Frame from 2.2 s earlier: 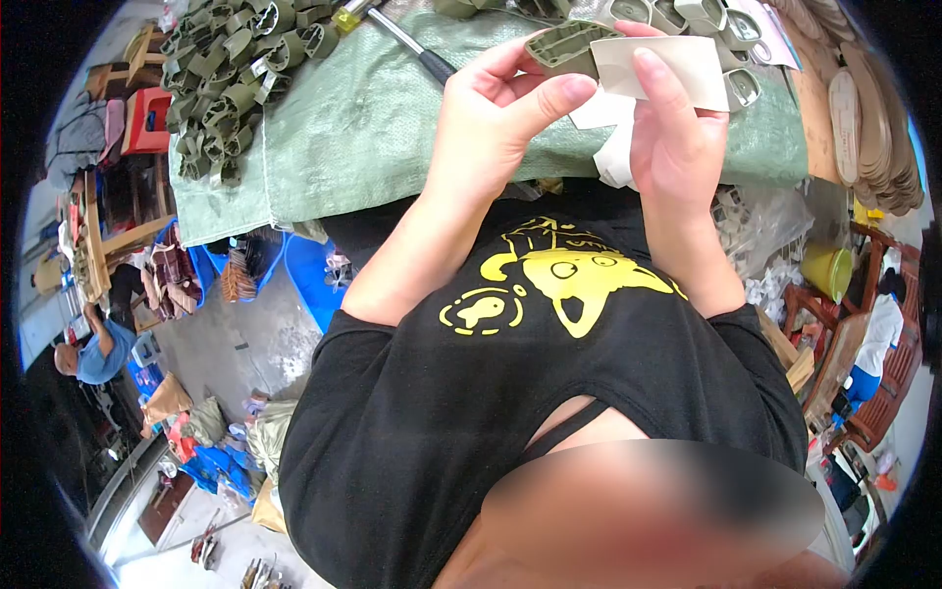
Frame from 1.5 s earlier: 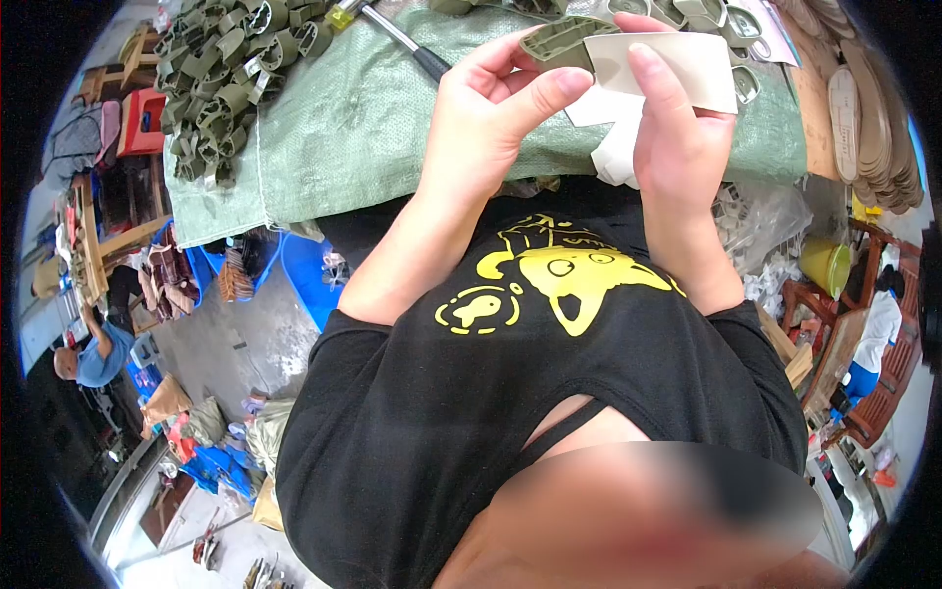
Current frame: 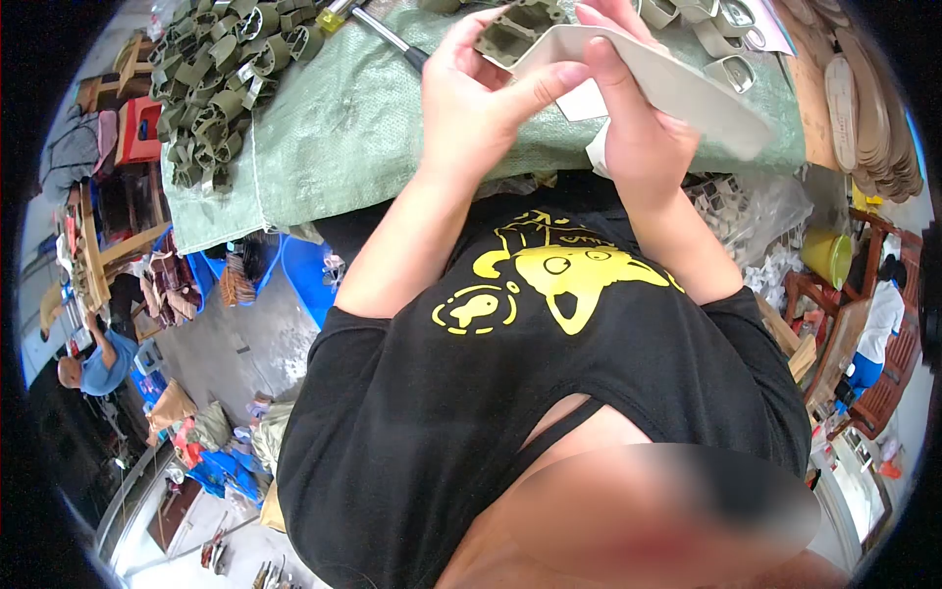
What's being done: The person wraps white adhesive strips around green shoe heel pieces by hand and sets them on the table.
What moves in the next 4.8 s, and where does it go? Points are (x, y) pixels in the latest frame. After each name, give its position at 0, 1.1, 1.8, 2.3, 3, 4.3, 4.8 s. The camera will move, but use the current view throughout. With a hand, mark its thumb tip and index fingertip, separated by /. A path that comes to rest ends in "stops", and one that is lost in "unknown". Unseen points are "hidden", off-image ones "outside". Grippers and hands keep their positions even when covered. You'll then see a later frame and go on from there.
green shoe heel piece: (521, 32) (546, 37) (541, 39) (545, 39) (550, 54) hidden hidden
white adhesive strip: (655, 74) (653, 48) (631, 55) (581, 47) (579, 44) hidden hidden
green shoe heel piece: hidden hidden hidden hidden hidden outside (534, 54)
white adhesive strip: hidden hidden hidden hidden hidden (660, 102) (661, 121)
left hand: (567, 73)/(523, 12) (594, 96)/(568, 29) (579, 93)/(544, 19) (601, 78)/(551, 29) (587, 92)/outside (508, 11)/outside (524, 54)/(533, 28)
right hand: (581, 56)/(577, 28) (607, 33)/(585, 3) (586, 48)/(568, 12) (594, 35)/outside (582, 80)/outside (664, 80)/(668, 28) (652, 144)/(644, 126)

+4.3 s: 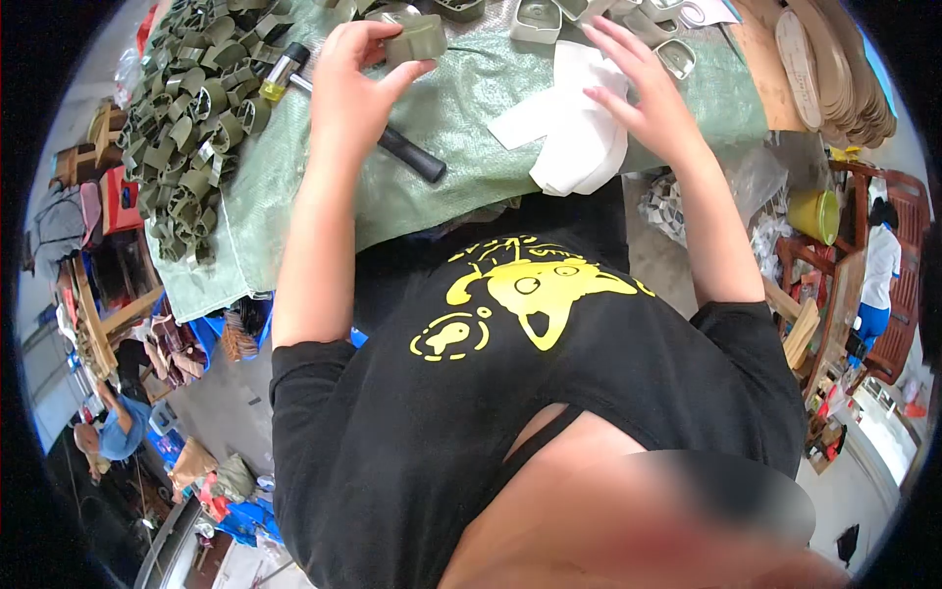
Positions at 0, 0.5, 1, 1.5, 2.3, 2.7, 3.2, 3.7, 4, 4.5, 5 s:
green shoe heel piece: (415, 40) (449, 100) (504, 128) (480, 111) (491, 96) (491, 97) (487, 98) (470, 84) (502, 54) (481, 65) (480, 68)
white adhesive strip: (592, 112) (597, 131) (632, 81) (583, 169) (556, 136) (554, 133) (551, 128) (614, 123) (623, 96) (608, 93) (580, 90)
left hand: (421, 59)/(397, 27) (436, 106)/(447, 70) (456, 126)/(503, 91) (463, 124)/(460, 74) (469, 106)/(476, 65) (469, 106)/(474, 67) (472, 111)/(474, 66) (467, 96)/(476, 54) (521, 84)/(489, 22) (513, 79)/(467, 24) (482, 106)/(483, 38)
right hand: (592, 88)/(585, 33) (591, 157)/(581, 139) (634, 63)/(591, 66) (552, 145)/(532, 141) (540, 131)/(522, 84) (542, 132)/(524, 83) (537, 120)/(520, 86) (684, 90)/(620, 2) (570, 58)/(552, 6) (537, 81)/(520, 43) (519, 80)/(503, 40)

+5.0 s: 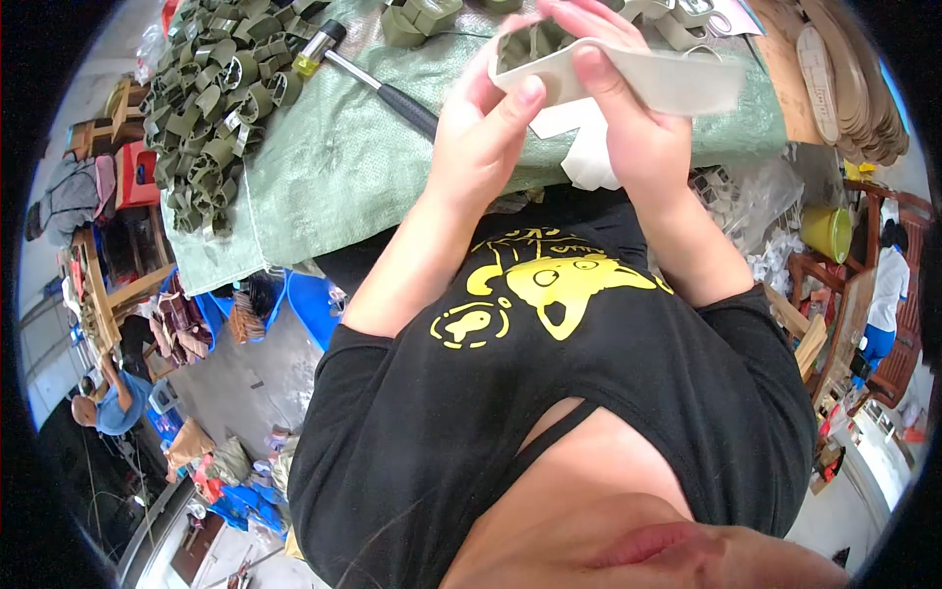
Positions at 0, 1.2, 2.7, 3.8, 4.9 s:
green shoe heel piece: (533, 47) (551, 48) (552, 62) hidden hidden
white adhesive strip: (626, 77) (607, 68) (579, 48) hidden hidden
left hand: (535, 80)/(533, 21) (568, 98)/(549, 53) (585, 108)/(550, 2) (429, 33)/outside (418, 28)/(403, 10)
right hand: (571, 61)/(556, 24) (605, 62)/(581, 16) (601, 99)/(609, 37) (636, 146)/(629, 95) (648, 118)/(632, 122)

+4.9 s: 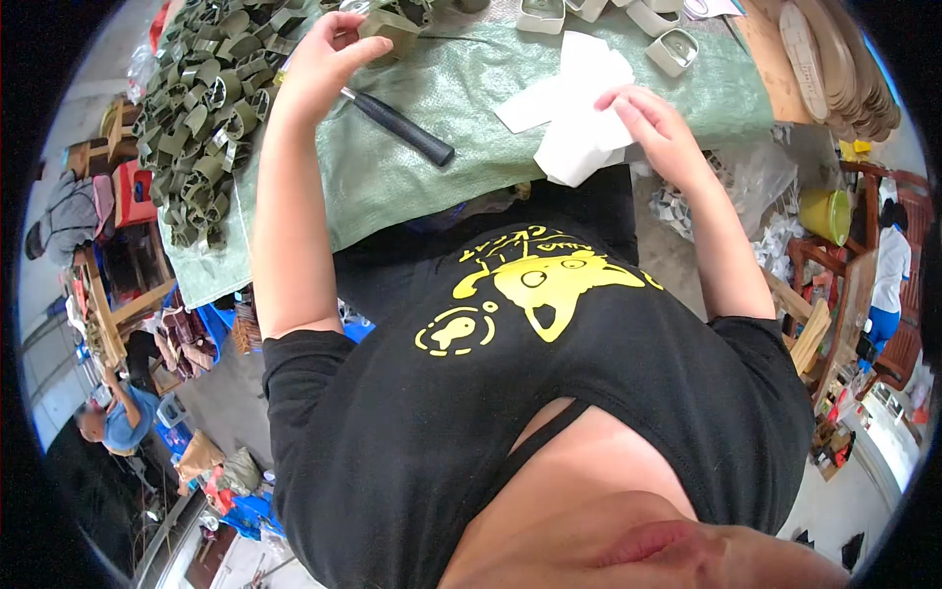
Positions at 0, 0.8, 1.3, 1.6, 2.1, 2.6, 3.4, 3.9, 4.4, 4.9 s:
green shoe heel piece: (389, 32) (460, 36) (453, 54) (489, 63) (497, 88) (497, 96) (480, 84) (508, 48) (527, 47) (521, 50)
white adhesive strip: (592, 115) (590, 92) (544, 93) (618, 55) (570, 96) (575, 120) (561, 90) (594, 68) (673, 73) (631, 52)
left hand: (384, 38)/(371, 21) (424, 42)/(460, 20) (516, 97)/(423, 22) (454, 67)/(431, 13) (442, 55)/(429, 25) (460, 73)/(441, 27) (479, 88)/(443, 30) (526, 80)/outside (543, 87)/outside (564, 112)/(523, 14)
right hand: (620, 105)/(605, 111) (636, 42)/(584, 48) (667, 86)/(517, 31) (630, 46)/(583, 10) (582, 100)/(546, 71) (553, 103)/(516, 64) (537, 101)/(507, 50) (585, 178)/outside (589, 38)/outside (574, 43)/outside

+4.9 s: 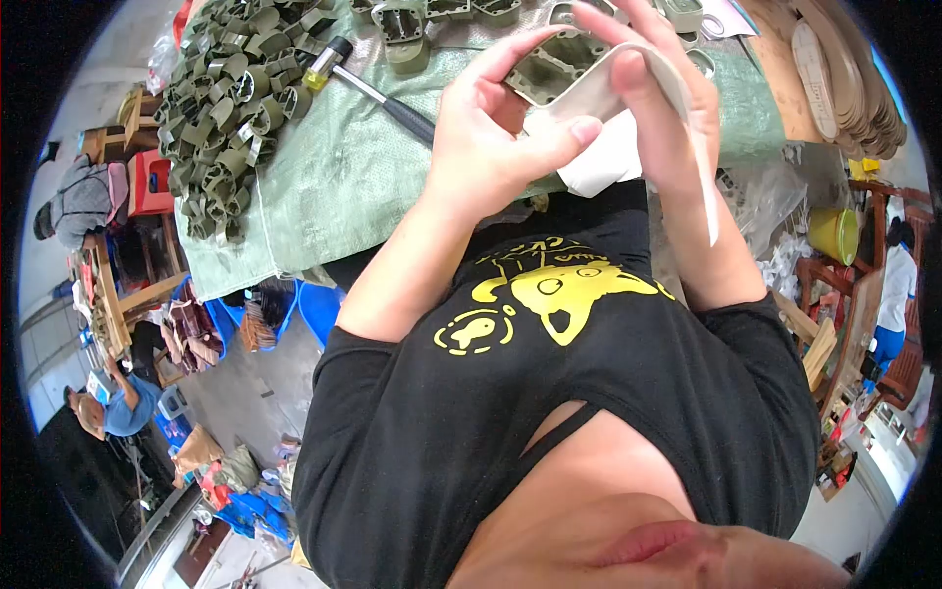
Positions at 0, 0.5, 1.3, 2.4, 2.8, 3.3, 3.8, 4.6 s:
green shoe heel piece: (559, 66) (546, 51) (544, 63) (526, 67) (531, 72) (528, 74) (520, 66) hidden
white adhesive strip: (659, 74) (640, 60) (599, 82) (563, 66) (554, 58) (552, 62) (545, 50) hidden
left hand: (597, 126)/(560, 31) (575, 107)/(547, 38) (587, 114)/(542, 54) (573, 108)/(532, 21) (561, 104)/(529, 16) (557, 104)/(527, 14) (558, 105)/(515, 11) (429, 34)/outside
right hand: (611, 63)/(580, 19) (625, 23)/(580, 8) (595, 62)/(580, 27) (582, 107)/(570, 41) (570, 98)/(580, 74) (571, 101)/(584, 73) (570, 90)/(583, 61) outside

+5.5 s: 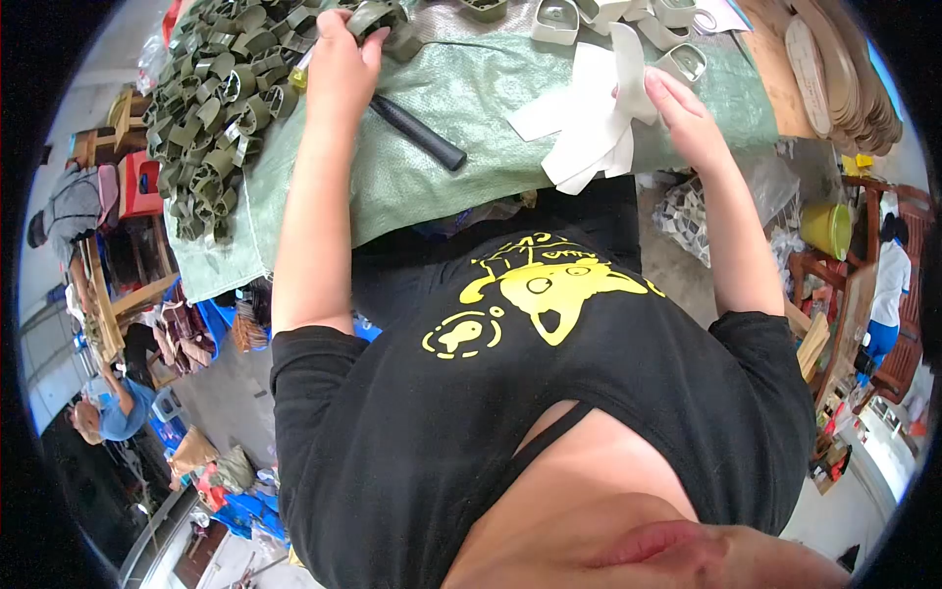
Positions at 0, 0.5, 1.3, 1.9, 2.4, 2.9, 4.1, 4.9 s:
green shoe heel piece: (374, 19) (399, 28) (362, 40) (463, 44) (504, 37) (485, 63) (520, 71) (521, 80)
white adhesive strip: (630, 81) (594, 122) (575, 63) (605, 116) (653, 90) (624, 118) (644, 92) (645, 102)
left hand: (389, 26)/(343, 17) (402, 42)/(404, 8) (353, 36)/(374, 23) (508, 78)/(494, 31) (451, 51)/(486, 19) (466, 95)/(483, 30) (489, 86)/(521, 39) (504, 107)/(540, 56)
right hand: (641, 83)/(618, 79) (596, 167)/(581, 121) (601, 70)/(601, 71) (612, 88)/(594, 78) (604, 65)/(581, 30) (553, 117)/(558, 50) (587, 73)/(596, 34) (578, 53)/(555, 27)

